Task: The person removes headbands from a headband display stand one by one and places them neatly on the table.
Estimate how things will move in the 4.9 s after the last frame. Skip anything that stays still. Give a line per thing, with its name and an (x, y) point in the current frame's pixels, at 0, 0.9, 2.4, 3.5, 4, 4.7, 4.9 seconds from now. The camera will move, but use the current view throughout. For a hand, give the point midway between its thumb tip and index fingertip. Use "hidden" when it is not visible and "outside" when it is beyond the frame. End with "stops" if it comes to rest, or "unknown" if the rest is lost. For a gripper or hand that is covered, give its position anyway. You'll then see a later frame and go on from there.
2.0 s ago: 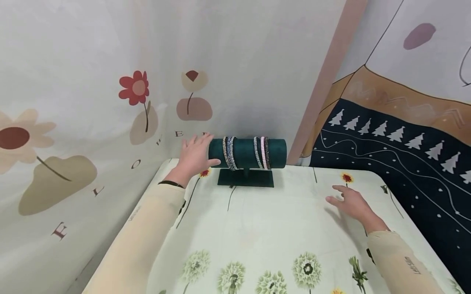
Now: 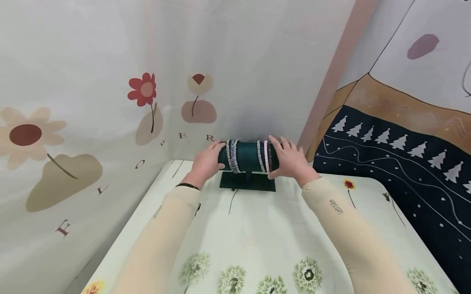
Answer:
black toothed headband: (270, 156) (270, 156) (275, 157) (282, 157) stops
right hand: (263, 156) (262, 157) (265, 158) (271, 157) stops

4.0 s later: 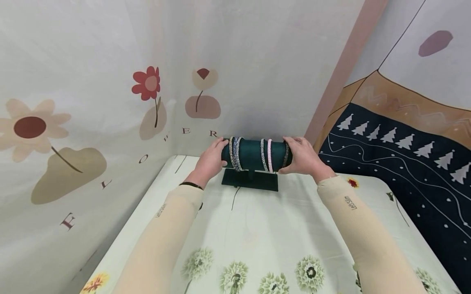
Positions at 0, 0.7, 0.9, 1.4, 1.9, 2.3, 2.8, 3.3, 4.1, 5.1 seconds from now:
black toothed headband: (286, 154) (288, 155) (288, 155) (289, 156) (290, 156) (289, 156) (290, 156) (292, 156) (300, 161) (301, 164)
right hand: (275, 155) (276, 155) (277, 155) (277, 155) (277, 156) (278, 156) (278, 156) (279, 157) (291, 162) (294, 166)

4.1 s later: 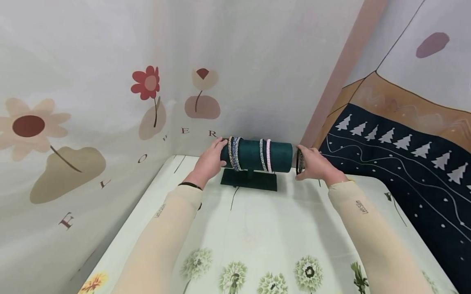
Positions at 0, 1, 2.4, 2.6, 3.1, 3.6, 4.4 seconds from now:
black toothed headband: (299, 161) (299, 164) (295, 186) (291, 190) stops
right hand: (290, 162) (293, 166) (290, 187) (286, 192) stops

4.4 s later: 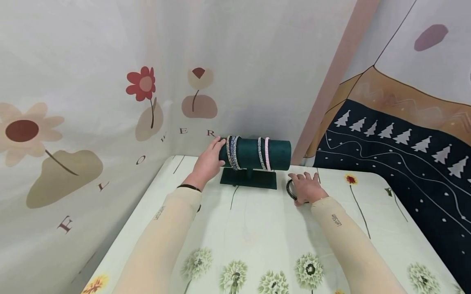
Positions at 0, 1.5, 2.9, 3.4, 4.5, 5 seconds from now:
right hand: (286, 190) (294, 169) (268, 144) (266, 146) (256, 153) (259, 152)

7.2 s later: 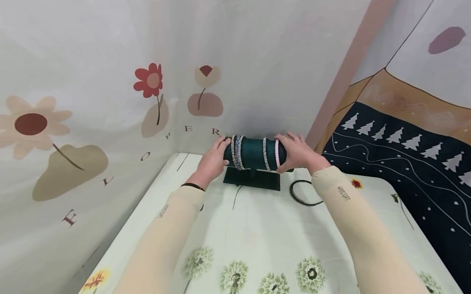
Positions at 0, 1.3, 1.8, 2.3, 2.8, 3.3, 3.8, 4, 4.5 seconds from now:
pink headband: (277, 154) (293, 152) (288, 153) (296, 155) (313, 166) (326, 177) (335, 194) stops
right hand: (269, 154) (281, 153) (278, 153) (288, 153) (311, 167) (325, 177) (334, 194) (333, 197) (332, 198)

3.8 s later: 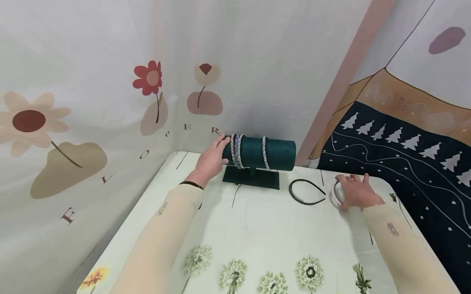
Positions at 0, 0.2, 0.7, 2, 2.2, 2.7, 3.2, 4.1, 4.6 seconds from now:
right hand: (333, 193) (332, 196) (331, 197) (332, 198) (332, 198) (331, 196) (309, 155) (257, 152) (255, 153)

